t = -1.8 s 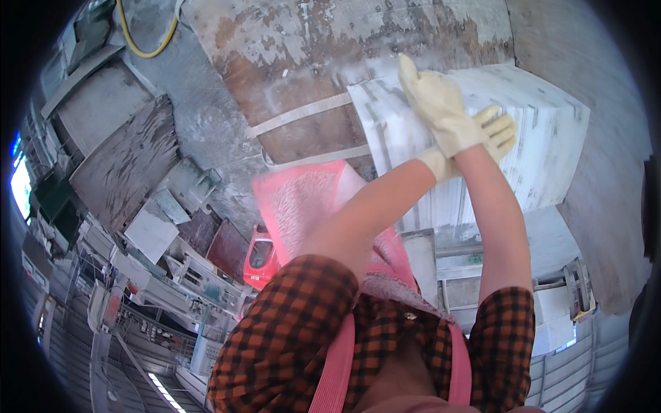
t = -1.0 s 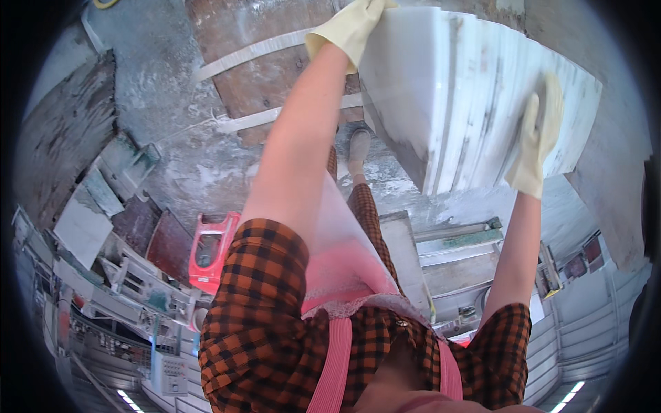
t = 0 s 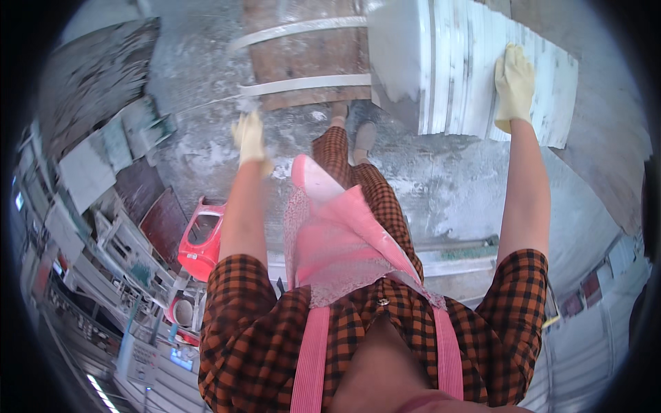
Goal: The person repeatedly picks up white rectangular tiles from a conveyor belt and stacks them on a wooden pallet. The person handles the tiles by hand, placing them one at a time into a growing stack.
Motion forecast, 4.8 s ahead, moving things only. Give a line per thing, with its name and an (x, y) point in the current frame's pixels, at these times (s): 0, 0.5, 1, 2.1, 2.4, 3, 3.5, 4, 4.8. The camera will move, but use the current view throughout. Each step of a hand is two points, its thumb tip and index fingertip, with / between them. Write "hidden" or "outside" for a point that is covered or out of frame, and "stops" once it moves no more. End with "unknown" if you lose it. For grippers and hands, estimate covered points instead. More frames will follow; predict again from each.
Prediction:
white marble tile with grey veins: hidden hidden (67, 218) (67, 218) (73, 212) (70, 223) (54, 236) (37, 209) (290, 266)
left hand: (258, 125)/(252, 113) (245, 238)/(249, 239) (176, 261)/(179, 254) (89, 237)/(89, 239) (83, 223)/(87, 227) (74, 240)/(77, 232) (46, 252)/(47, 246) (41, 240)/(37, 229) (288, 216)/(301, 207)
right hand: (500, 56)/(507, 44) (455, 166)/(461, 156) (378, 124)/(385, 119) (164, 119)/(175, 120) (275, 204)/(282, 202) (239, 182)/(250, 185) (192, 202)/(204, 199) (122, 238)/(119, 222) (287, 281)/(300, 272)

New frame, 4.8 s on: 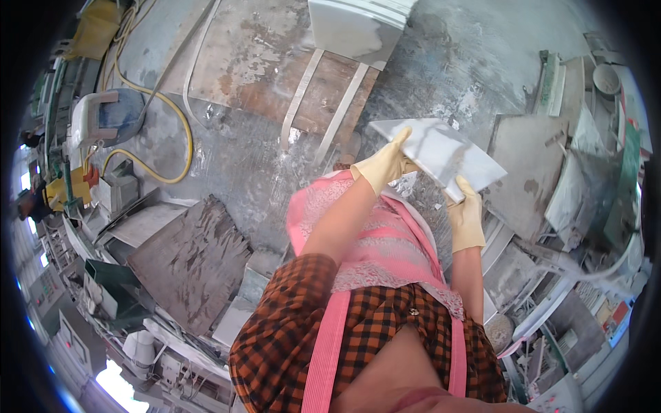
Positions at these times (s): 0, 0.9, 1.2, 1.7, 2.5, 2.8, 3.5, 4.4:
white marble tile with grey veins: (442, 155) (337, 65) (339, 64) (361, 38) stops
white marble tile with grey veins: (213, 367) (213, 367) (213, 367) (213, 367) (213, 367) (213, 367) (228, 368) (224, 372)
left hand: (406, 138)/(409, 134) (328, 65)/(329, 63) (330, 58)/(329, 57) (299, 80)/(300, 82) (282, 305)/(288, 301) (281, 337)/(284, 336) (247, 374)/(250, 379) (234, 390)/(235, 386)
right hand: (459, 177)/(460, 169) (376, 86)/(370, 89) (377, 83)/(372, 86) (432, 116)/(425, 124) (414, 160)/(413, 150) (413, 159)/(413, 152) (331, 239)/(331, 224) (312, 262)/(314, 248)

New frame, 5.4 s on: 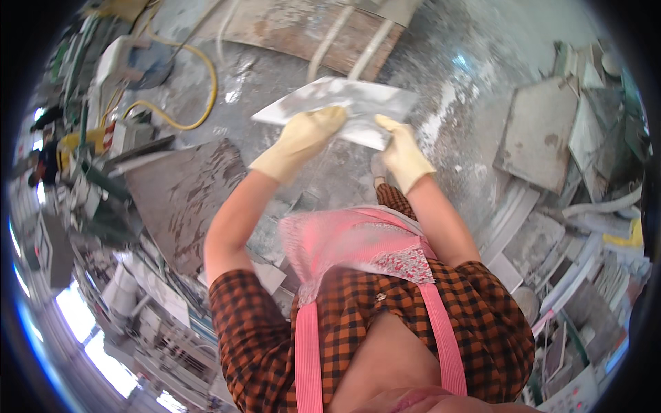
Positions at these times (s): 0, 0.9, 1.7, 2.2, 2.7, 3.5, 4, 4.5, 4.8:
white marble tile with grey veins: (341, 106) (377, 34) (370, 21) (369, 19) outside stops
left hand: (331, 124)/(339, 116) (364, 35)/(366, 33) (359, 11)/(360, 13) (361, 9)/(361, 13) (334, 19)/(332, 25) (296, 232)/(300, 237) (292, 282)/(299, 280) (261, 296)/(267, 292) (258, 289)/(264, 285)
right hand: (375, 117)/(372, 110) (416, 50)/(414, 54) (407, 37)/(407, 40) (408, 36)/(406, 40) (449, 79)/(446, 75) (468, 127)/(466, 133) (427, 125)/(429, 120) (368, 176)/(372, 167) (379, 182)/(384, 176)

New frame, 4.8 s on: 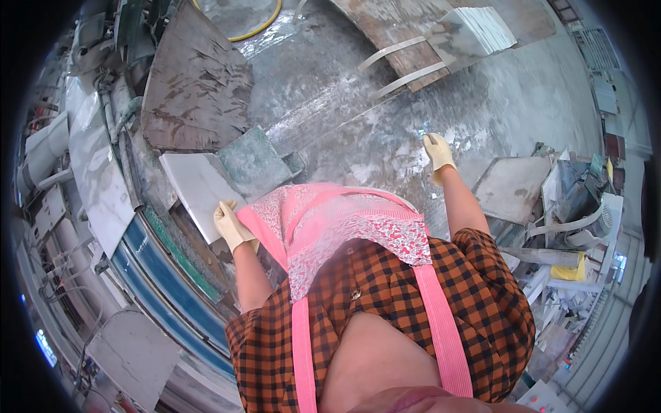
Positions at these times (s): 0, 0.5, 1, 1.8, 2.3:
left hand: (222, 202)/(230, 202) (226, 200)/(234, 199) (233, 208)/(241, 206) (236, 202)/(241, 204) (144, 233)/(147, 230)
right hand: (424, 136)/(424, 137) (433, 149)/(433, 148) (431, 146)/(432, 145) (433, 132)/(436, 138) (414, 98)/(415, 107)

